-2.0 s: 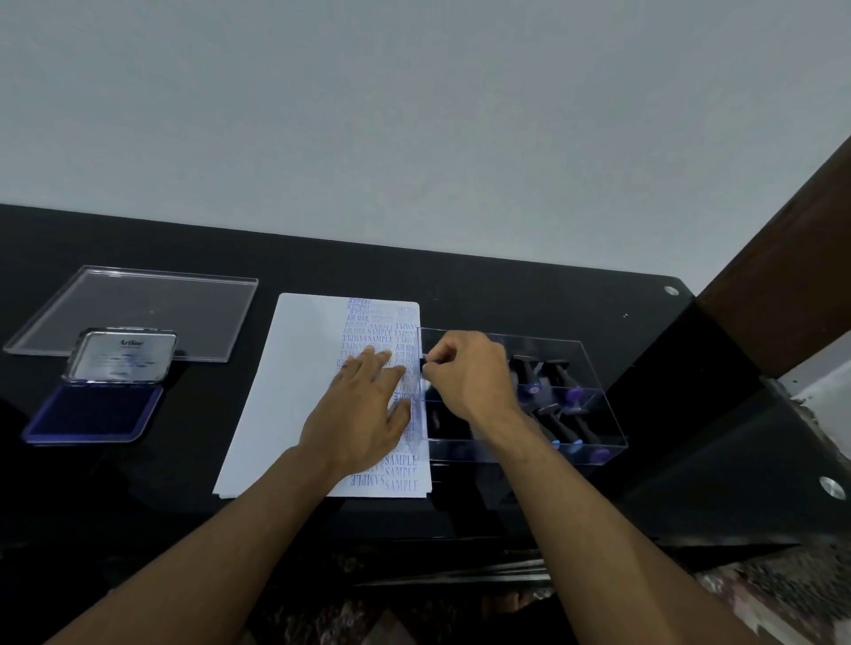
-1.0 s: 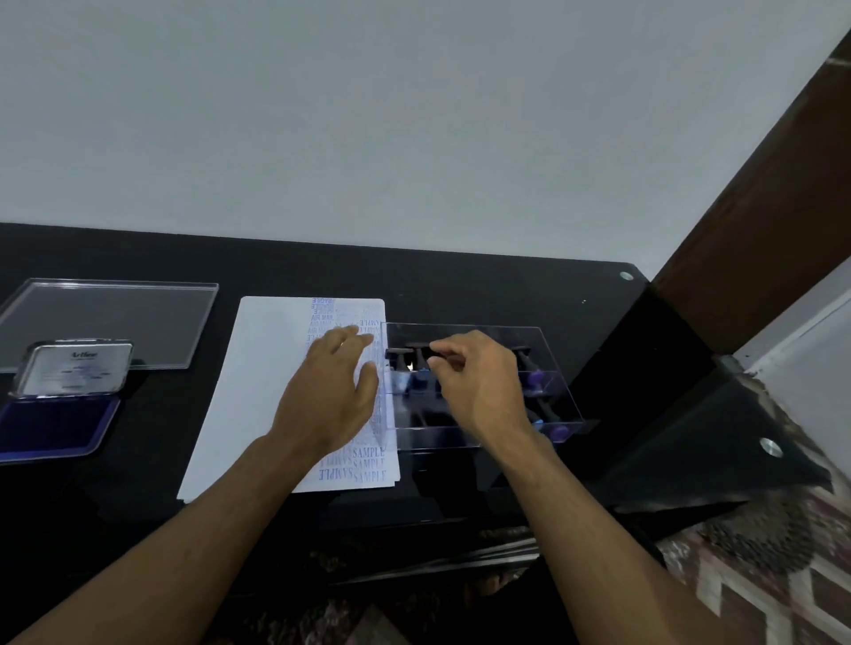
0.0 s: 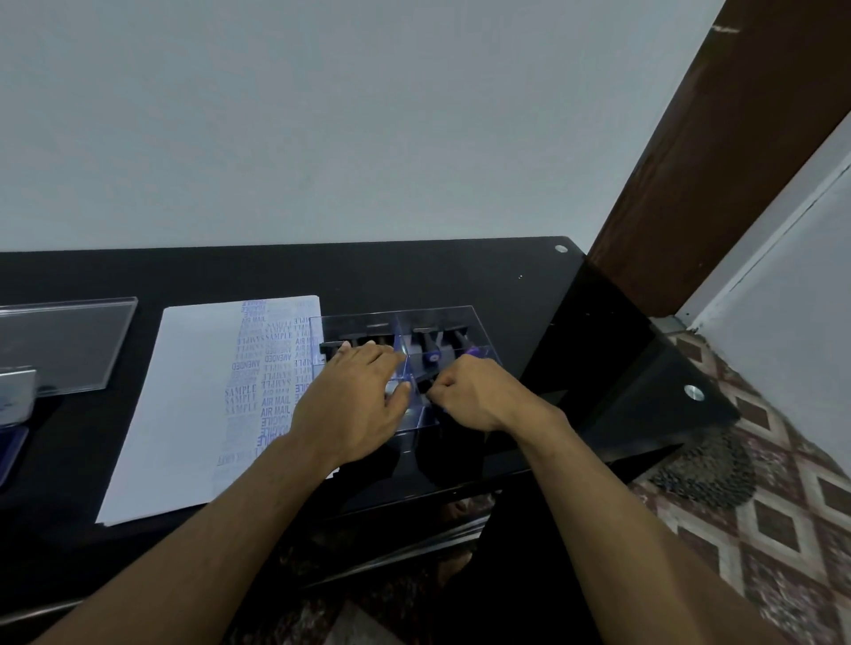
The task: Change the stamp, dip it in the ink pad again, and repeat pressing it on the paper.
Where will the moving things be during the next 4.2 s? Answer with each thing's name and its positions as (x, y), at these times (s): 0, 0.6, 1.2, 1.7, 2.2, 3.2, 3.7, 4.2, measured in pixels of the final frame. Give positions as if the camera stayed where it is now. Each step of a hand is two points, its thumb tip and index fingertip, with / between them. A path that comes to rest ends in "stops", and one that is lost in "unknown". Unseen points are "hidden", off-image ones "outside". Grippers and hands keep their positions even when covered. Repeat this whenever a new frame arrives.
black rubber stamp with bright blue cap: (427, 386) (440, 371) (348, 350) (83, 403) outside outside outside outside
left hand: (402, 383)/(400, 357) (403, 380)/(401, 352) (301, 382)/(294, 344) (38, 455)/(21, 409) outside outside stops
right hand: (438, 386)/(451, 413) (442, 361)/(434, 362) (351, 348)/(346, 335) (94, 393)/(84, 381) outside outside outside outside

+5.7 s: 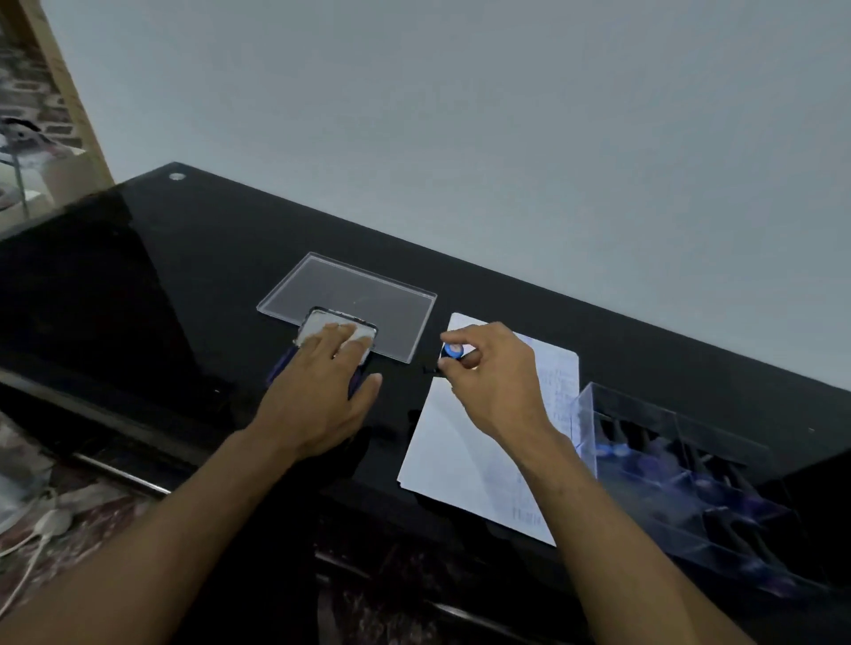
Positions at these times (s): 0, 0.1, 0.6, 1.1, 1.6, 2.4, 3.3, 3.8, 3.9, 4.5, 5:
black rubber stamp with bright blue cap: (445, 360) (468, 362) (519, 338) (518, 312) (508, 314) (505, 316) (503, 317) (503, 317) (504, 316) (549, 318) (546, 320)
left hand: (376, 373)/(367, 337) (400, 373)/(391, 333) (466, 346)/(458, 314) (477, 334)/(474, 306) stops
right hand: (447, 355)/(443, 335) (474, 358)/(469, 335) (525, 333)/(524, 315) (521, 308)/(521, 290) (511, 308)/(512, 292) (504, 308)/(506, 297) (508, 301)/(506, 297) (507, 302)/(506, 296) (511, 302)/(508, 295) (570, 313)/(568, 307) (570, 312)/(567, 305)

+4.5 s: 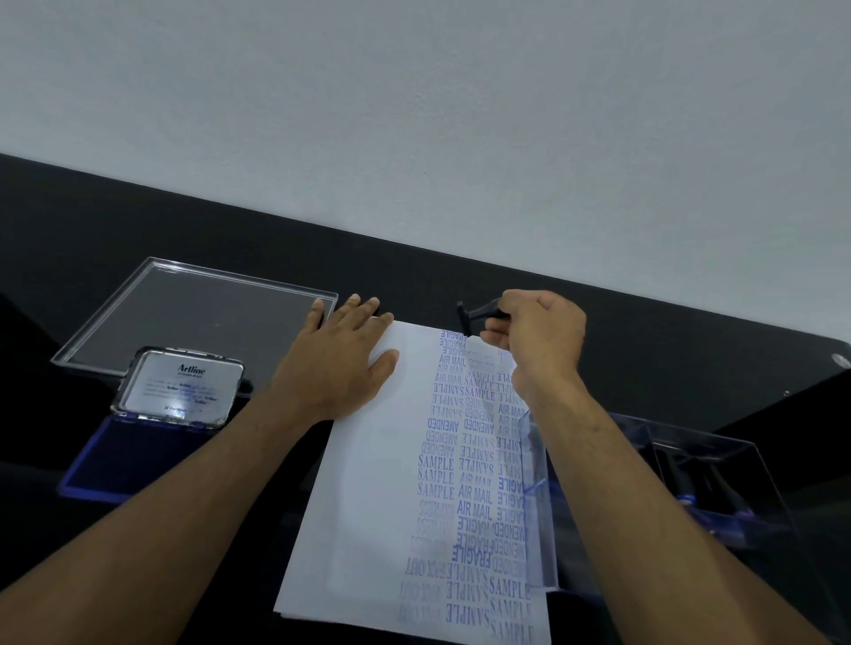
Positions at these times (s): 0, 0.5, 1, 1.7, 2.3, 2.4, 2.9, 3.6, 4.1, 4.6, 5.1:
black rubber stamp with bright blue cap: (480, 314) (477, 318) (466, 321) (239, 397) (94, 451) (91, 451) (103, 455) (94, 461) (99, 460) (115, 440) (336, 415)
left hand: (390, 346)/(387, 307) (391, 346)/(388, 308) (392, 341)/(388, 301) (157, 442)/(164, 377) (48, 512)/(55, 442) (46, 511)/(56, 443) (51, 509)/(63, 453) (52, 509)/(62, 452) (53, 510)/(62, 450) (42, 507)/(51, 440) (250, 446)/(244, 388)
right hand: (507, 304)/(502, 297) (507, 303)/(501, 295) (487, 307)/(487, 297) (262, 368)/(255, 352) (88, 444)/(79, 407) (84, 448)/(74, 410) (92, 447)/(86, 413) (87, 448)/(79, 424) (92, 452)/(87, 428) (117, 431)/(113, 400) (336, 399)/(339, 373)

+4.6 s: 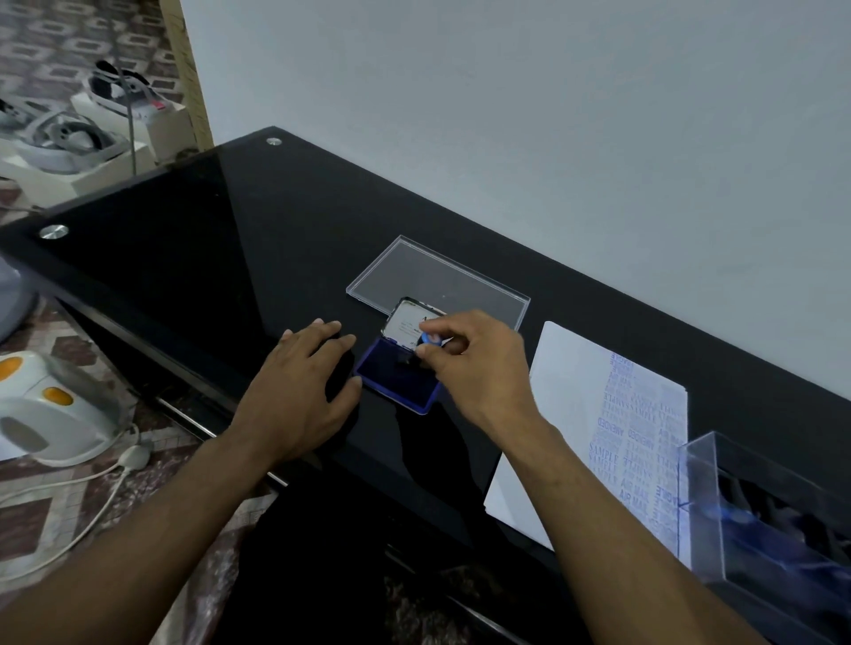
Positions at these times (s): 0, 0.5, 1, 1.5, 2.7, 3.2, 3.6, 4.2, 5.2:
black rubber stamp with bright blue cap: (419, 348) (555, 382) (633, 364) (636, 330) (609, 340) (608, 341) (607, 342) (607, 342) (659, 351)
left hand: (358, 377)/(351, 339) (488, 384)/(485, 343) (563, 365)/(561, 330) (573, 349)/(575, 317) stops
right hand: (424, 342)/(423, 323) (561, 370)/(563, 352) (642, 362)/(646, 337) (640, 325)/(645, 306) (617, 328)/(615, 321) (615, 329)/(613, 324) (615, 327)/(613, 322) (613, 329)/(615, 324) (682, 350)/(689, 341)

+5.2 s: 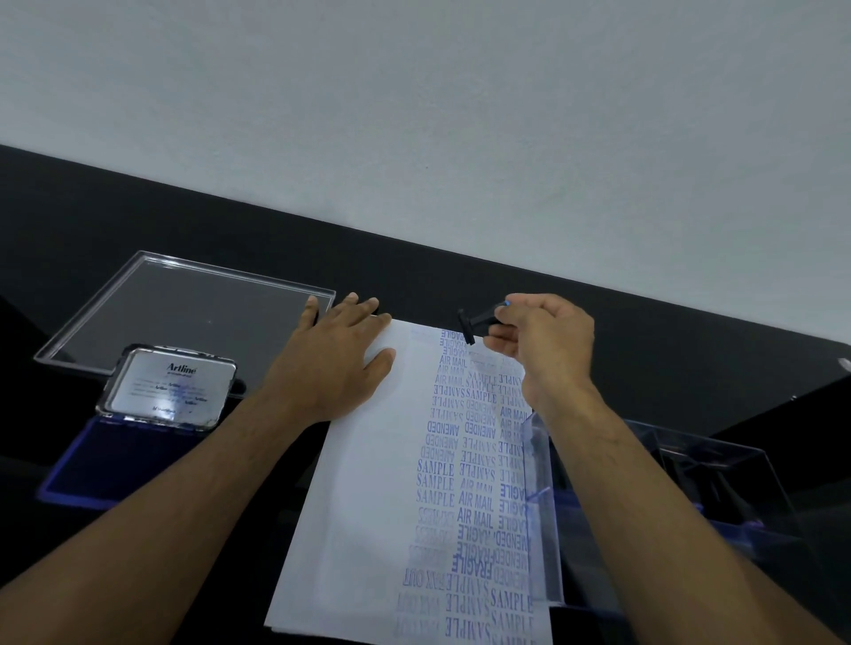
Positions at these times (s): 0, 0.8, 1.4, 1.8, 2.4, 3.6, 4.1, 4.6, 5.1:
black rubber stamp with bright blue cap: (480, 321) (474, 325) (416, 346) (257, 413) (57, 480) (79, 469) (80, 466) stops
left hand: (388, 345)/(387, 307) (387, 345)/(386, 307) (340, 372)/(330, 319) (150, 477)/(162, 400) (15, 540)/(25, 459) (24, 525)/(38, 458) stops
right hand: (502, 313)/(507, 301) (496, 315)/(497, 300) (442, 335)/(438, 311) (285, 394)/(272, 371) (49, 474)/(54, 430) (72, 457)/(69, 434) (68, 446)/(72, 421) (71, 444)/(77, 429) (77, 446)/(77, 417)

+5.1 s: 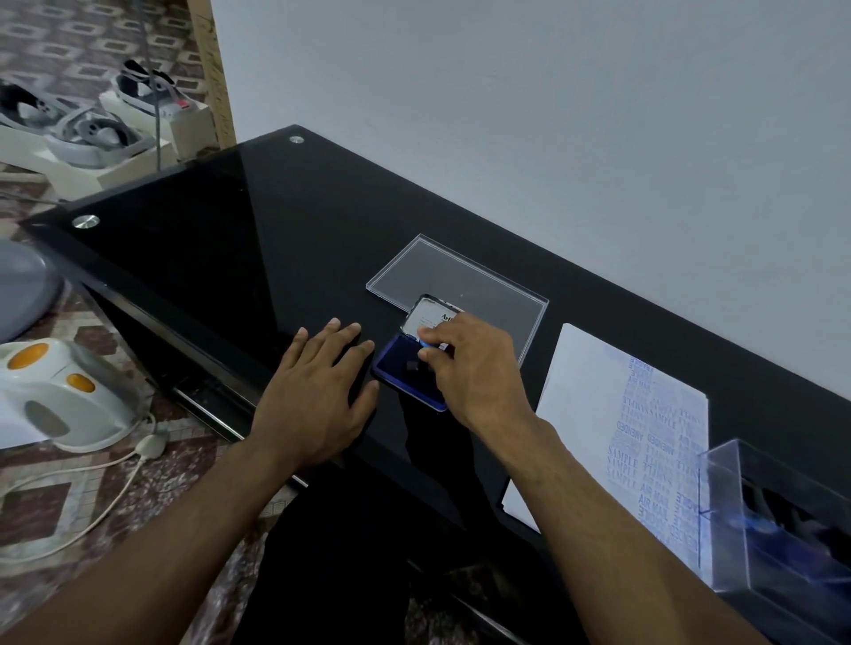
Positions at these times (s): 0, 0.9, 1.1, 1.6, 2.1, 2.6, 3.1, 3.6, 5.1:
black rubber stamp with bright blue cap: (422, 355) (622, 398) (655, 399) (656, 363) (639, 348) (634, 352) (630, 352) stops
left hand: (375, 380)/(366, 346) (549, 392)/(541, 343) (587, 388)/(578, 342) (591, 362)/(581, 326) stops
right hand: (426, 341)/(422, 325) (632, 390)/(636, 368) (665, 392)/(668, 373) (663, 355)/(667, 339) (645, 337)/(649, 323) (641, 338)/(641, 328) (636, 336)/(636, 328) (635, 336)/(635, 330) (631, 340)/(630, 338)

